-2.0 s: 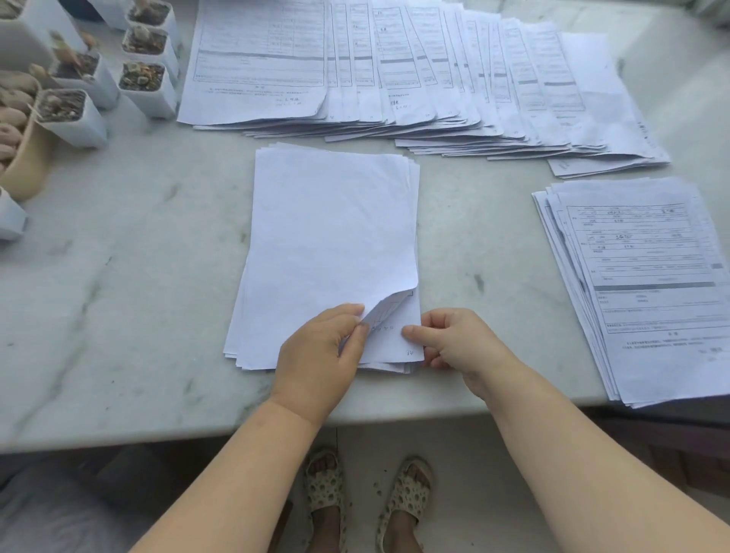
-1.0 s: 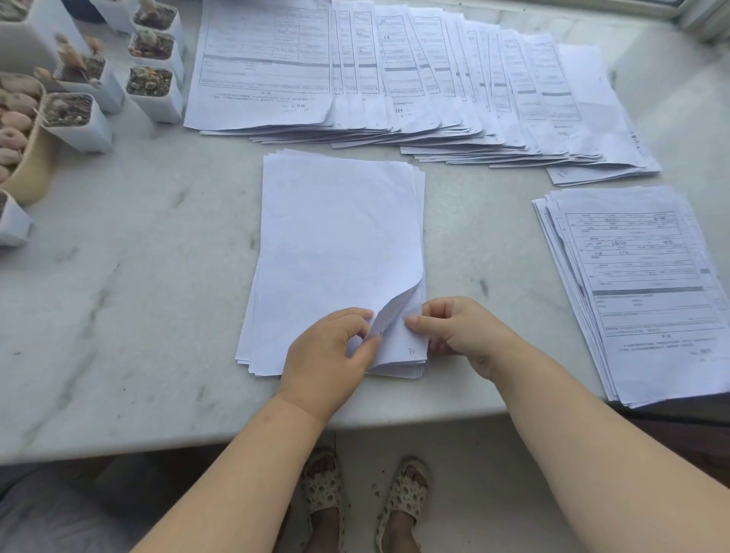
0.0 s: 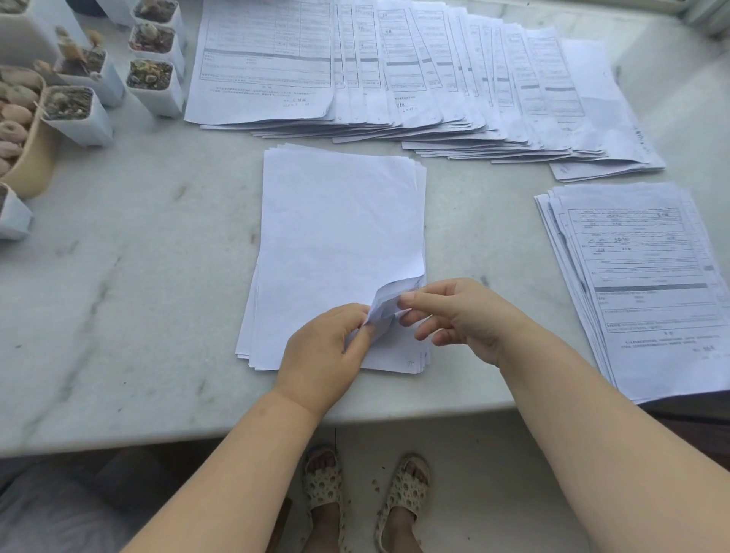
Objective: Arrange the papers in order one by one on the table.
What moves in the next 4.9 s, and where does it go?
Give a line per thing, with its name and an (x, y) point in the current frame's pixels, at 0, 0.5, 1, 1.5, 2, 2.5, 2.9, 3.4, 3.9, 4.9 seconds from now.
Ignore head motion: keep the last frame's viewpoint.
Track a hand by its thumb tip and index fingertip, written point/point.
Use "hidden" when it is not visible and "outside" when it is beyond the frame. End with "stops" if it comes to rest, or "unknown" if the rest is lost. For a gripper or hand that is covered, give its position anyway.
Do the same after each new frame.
blank-backed paper set: (339, 251) (340, 252) (448, 149) outside (721, 114) (681, 107) stops
fanned row of printed forms: (428, 75) (428, 75) (428, 75) (428, 75) (471, 83) (477, 81) stops
left hand: (369, 323)/(374, 330) (372, 320)/(362, 345) (505, 176)/(509, 163) (665, 172)/(653, 136) (646, 161)/(638, 148) (654, 135)/(649, 148) (644, 147)/(637, 149) (630, 136)/(628, 151) (636, 128)/(623, 124) (622, 142)/(637, 133)
right hand: (400, 296)/(398, 308) (439, 280)/(420, 311) (545, 234)/(529, 219) outside outside (685, 109)/(675, 130) (651, 149)/(650, 152) (656, 134)/(658, 141) (650, 135)/(655, 141) (653, 141)/(645, 148)

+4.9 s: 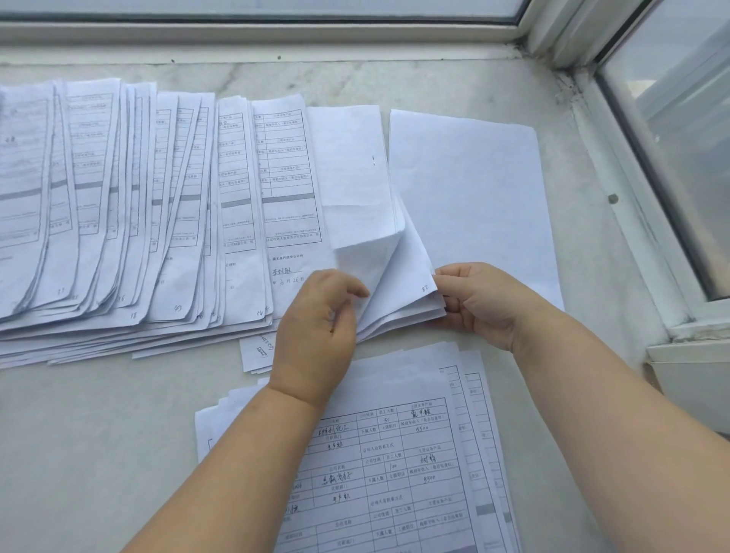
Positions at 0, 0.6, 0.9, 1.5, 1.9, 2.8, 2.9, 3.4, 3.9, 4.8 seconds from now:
blank-backed paper set: (472, 211) (472, 211) (472, 211) (472, 211) (476, 216) (378, 241) (398, 258) hidden hidden hidden
left hand: (350, 299)/(366, 286) (345, 292)/(350, 275) (400, 312)/(380, 289) (375, 320)/(369, 285) (375, 320)/(370, 284) (325, 306)/(349, 271) (335, 314)/(358, 285) (351, 326)/(389, 306) outside outside
right hand: (410, 286)/(408, 290) (424, 267)/(406, 286) (423, 268)/(404, 286) (553, 242)/(564, 284) (529, 280)/(529, 274) (394, 256)/(384, 249) (400, 255)/(387, 256) (482, 319)/(464, 306) outside outside

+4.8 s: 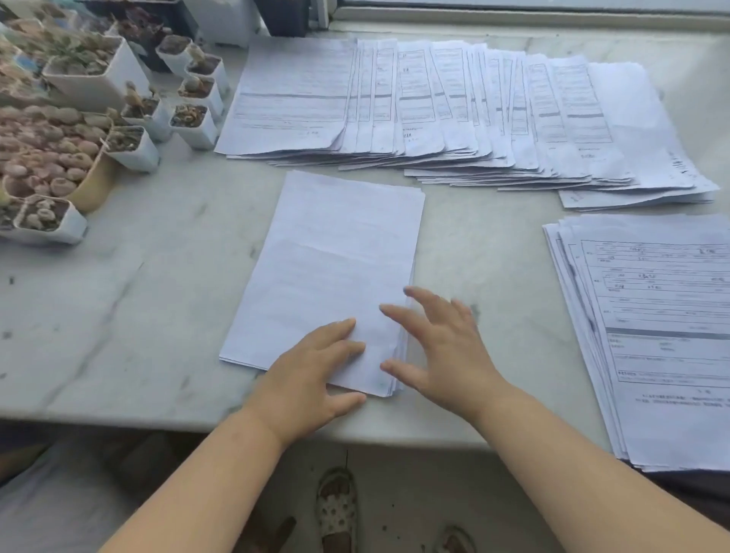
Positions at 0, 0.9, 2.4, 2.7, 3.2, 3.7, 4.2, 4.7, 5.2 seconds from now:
blank-backed paper set: (333, 274) (324, 271) (313, 266) (313, 268) (451, 163) outside (720, 27) (653, 42) (636, 33)
fanned row of printed forms: (468, 112) (468, 112) (468, 112) (468, 112) (468, 112) (468, 112) (455, 127) (461, 122) (463, 121)
left hand: (368, 390)/(366, 341) (343, 371)/(327, 364) (322, 341)/(323, 347) (326, 339)/(307, 286) (325, 263)/(339, 239) (566, 166)/(558, 161) (609, 185)/(588, 162) (598, 148)/(587, 163) (605, 160)/(597, 164)
right hand: (380, 359)/(380, 307) (370, 358)/(380, 300) (393, 308)/(410, 306) (399, 288)/(379, 336) (492, 269)/(483, 256) outside (686, 126)/(702, 115) (648, 126)/(653, 115) (644, 109)/(640, 90)

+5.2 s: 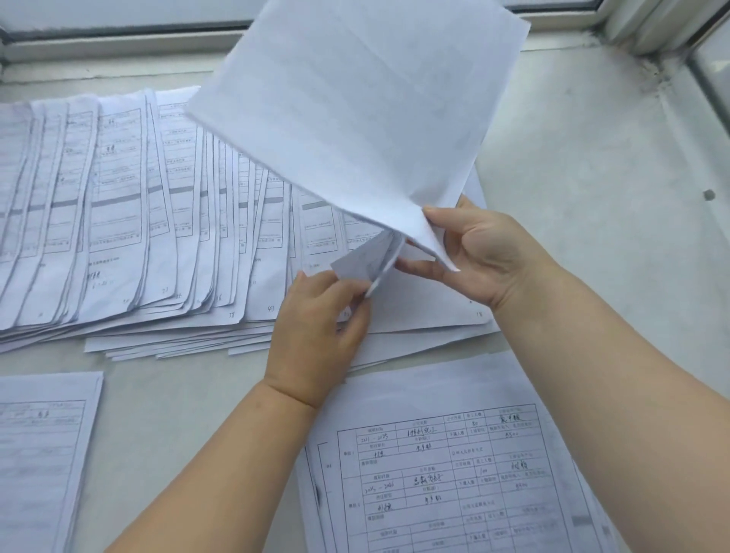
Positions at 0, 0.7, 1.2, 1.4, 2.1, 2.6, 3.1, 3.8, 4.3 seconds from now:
blank-backed paper set: (371, 103) (430, 103) (449, 93) (427, 108) (528, 124) (406, 214) (406, 214) hidden hidden
fanned row of printed forms: (211, 217) (219, 212) (220, 212) (218, 212) (198, 200) (220, 214) (207, 202) stops
left hand: (367, 297)/(363, 298) (331, 259)/(322, 304) (364, 273)/(335, 302) (376, 282)/(350, 299) (218, 269)/(229, 262) (358, 329)/(370, 291) (156, 480)/(187, 458) outside outside
right hand: (413, 213)/(404, 183) (427, 217)/(429, 192) (446, 212)/(451, 205) (441, 222)/(444, 200) (595, 221)/(580, 194) (444, 267)/(445, 243) (339, 474)/(330, 486) outside outside

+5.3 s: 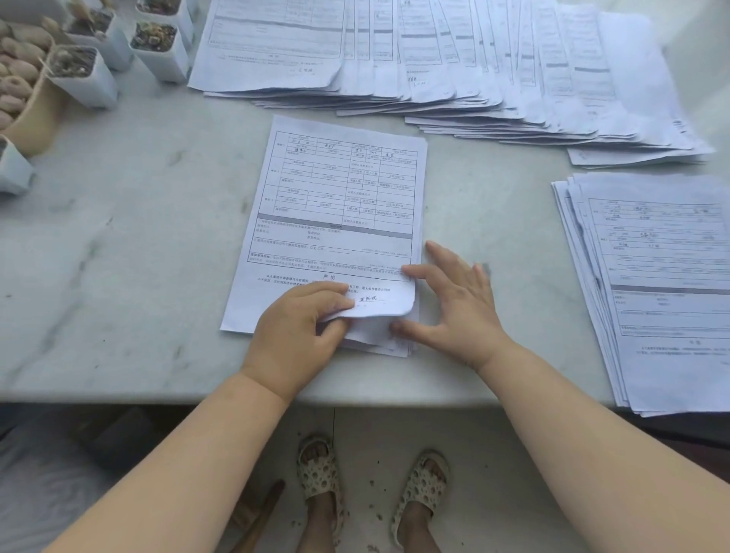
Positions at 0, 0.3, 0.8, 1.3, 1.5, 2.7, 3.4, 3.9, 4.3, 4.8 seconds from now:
printed form set: (333, 226) (334, 220) (334, 225) (335, 222) (335, 223) (335, 220) (350, 210) outside (728, 2) (614, 8)
left hand: (343, 316)/(354, 306) (318, 279)/(298, 269) (340, 334)/(342, 299) (348, 328)/(349, 311) (342, 329)/(340, 313) (344, 337)/(341, 296) (334, 270)/(345, 267) (564, 130)/(571, 115) (598, 112)/(580, 107) (583, 102)/(581, 110)
right hand: (394, 326)/(399, 265) (376, 299)/(390, 297) (390, 281)/(393, 299) (376, 315)/(382, 273) (367, 299)/(386, 272) (373, 279)/(387, 298) (435, 258)/(410, 248) outside (694, 70)/(711, 47) (629, 73)/(634, 60)

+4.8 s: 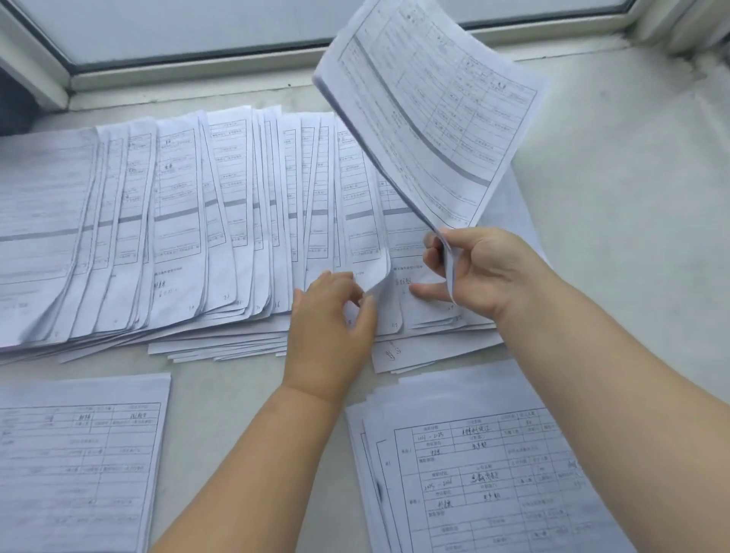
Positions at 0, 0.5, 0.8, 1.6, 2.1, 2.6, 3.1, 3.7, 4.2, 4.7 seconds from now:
printed form set: (431, 114) (378, 122) (381, 125) (372, 135) (369, 124) (340, 128) (383, 186) hidden hidden hidden
fanned row of printed forms: (260, 222) (258, 223) (255, 222) (259, 220) (257, 219) (205, 217) (202, 209) (263, 212) stops
left hand: (368, 293)/(364, 308) (396, 324)/(372, 307) (350, 296)/(333, 318) (348, 287)/(336, 311) (359, 325)/(349, 261) (280, 322)/(292, 278) (204, 292)/(201, 290) (310, 338)/(329, 291) outside outside
right hand: (429, 236)/(424, 228) (397, 240)/(389, 231) (396, 240)/(389, 222) (397, 237)/(388, 228) (383, 231)/(374, 224) (401, 221)/(390, 194) (455, 246)/(437, 228) (449, 270)/(454, 238) outside outside

